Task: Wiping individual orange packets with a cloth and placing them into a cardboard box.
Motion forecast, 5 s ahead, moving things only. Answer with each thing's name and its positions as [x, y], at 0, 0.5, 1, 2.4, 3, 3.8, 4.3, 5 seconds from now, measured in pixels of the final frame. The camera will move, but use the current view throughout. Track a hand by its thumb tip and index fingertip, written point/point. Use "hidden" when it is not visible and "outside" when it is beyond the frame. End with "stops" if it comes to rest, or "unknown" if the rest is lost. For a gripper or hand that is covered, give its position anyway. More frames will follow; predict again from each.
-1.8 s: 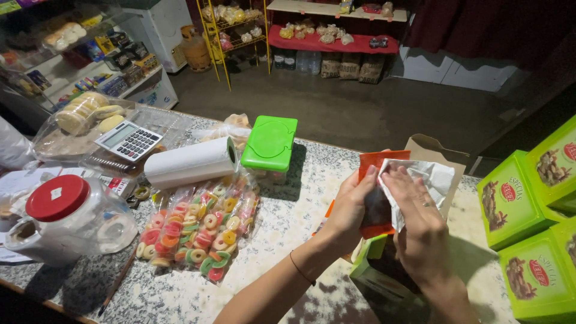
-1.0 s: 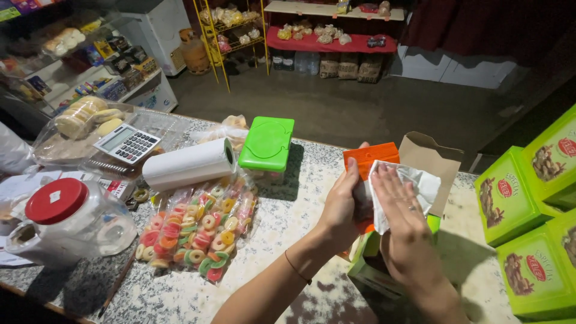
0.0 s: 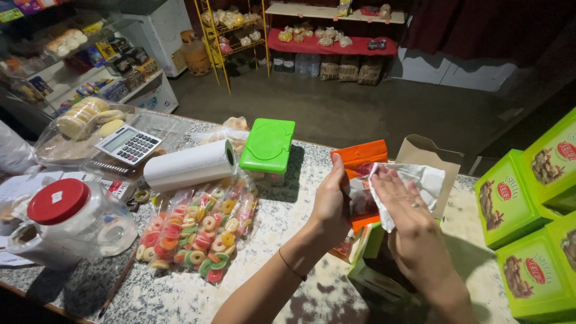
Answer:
orange snack packet: [364, 184] [360, 184] [357, 176] [353, 172] [351, 171] [352, 170] [363, 173] [384, 167]
white wiping cloth: [409, 189] [394, 198] [382, 199] [377, 205] [399, 196] [406, 194] [433, 193] [404, 193]
left hand: [339, 154]/[351, 180] [337, 153]/[349, 187] [330, 149]/[367, 150] [342, 153]/[380, 160] [339, 151]/[365, 166] [337, 150]/[377, 159] [341, 150]/[381, 156] [341, 154]/[398, 187]
right hand: [411, 222]/[378, 177] [389, 228]/[363, 184] [375, 233]/[345, 195] [359, 236]/[338, 204] [396, 223]/[367, 190] [398, 218]/[372, 202] [443, 204]/[438, 183] [347, 259]/[360, 186]

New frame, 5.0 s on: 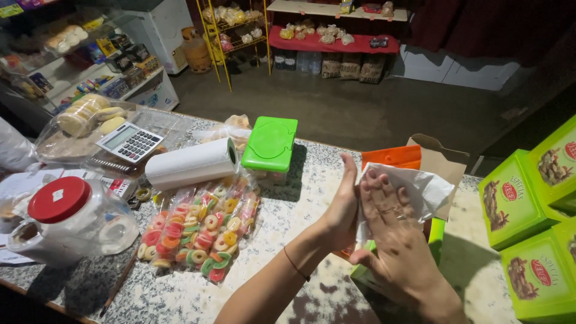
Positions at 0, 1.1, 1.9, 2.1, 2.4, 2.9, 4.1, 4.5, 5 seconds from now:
orange snack packet: [389, 167] [386, 171] [381, 178] [379, 175] [378, 176] [386, 166] [388, 195] [380, 190] [365, 183]
white wiping cloth: [410, 193] [419, 211] [421, 233] [426, 229] [480, 201] [411, 191] [410, 186] [406, 195] [406, 188]
left hand: [345, 153]/[403, 187] [386, 172]/[374, 140] [377, 165]/[374, 174] [364, 159]/[369, 166] [355, 153]/[380, 161] [351, 157]/[400, 171] [377, 168]/[399, 180] [357, 159]/[388, 152] [353, 158]/[388, 149]
right hand: [351, 260]/[365, 186] [412, 225]/[409, 199] [411, 198]/[420, 201] [428, 196]/[438, 204] [489, 189]/[494, 176] [385, 227]/[368, 185] [427, 208]/[418, 165] [414, 214]/[416, 175] [357, 235]/[377, 175]

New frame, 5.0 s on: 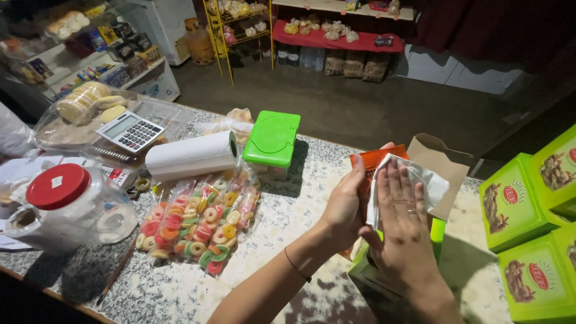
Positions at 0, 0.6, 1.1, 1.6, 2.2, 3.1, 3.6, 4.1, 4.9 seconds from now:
orange snack packet: [369, 180] [371, 180] [373, 179] [370, 166] [366, 167] [358, 163] [358, 165] [361, 168] [431, 228]
white wiping cloth: [410, 186] [399, 189] [407, 202] [397, 193] [384, 202] [378, 206] [413, 199] [442, 209] [471, 225]
left hand: [358, 155]/[393, 147] [354, 150]/[389, 139] [337, 146]/[369, 132] [370, 156]/[389, 170] [344, 147]/[392, 164] [334, 141]/[379, 147] [328, 143]/[376, 142] [335, 145]/[379, 148] [420, 223]/[432, 199]
right hand: [359, 232]/[381, 173] [358, 228]/[387, 173] [419, 213]/[414, 180] [388, 217]/[373, 182] [371, 232]/[349, 193] [366, 228]/[347, 211] [390, 221]/[383, 204] [443, 216]/[426, 183] [441, 219]/[450, 192]

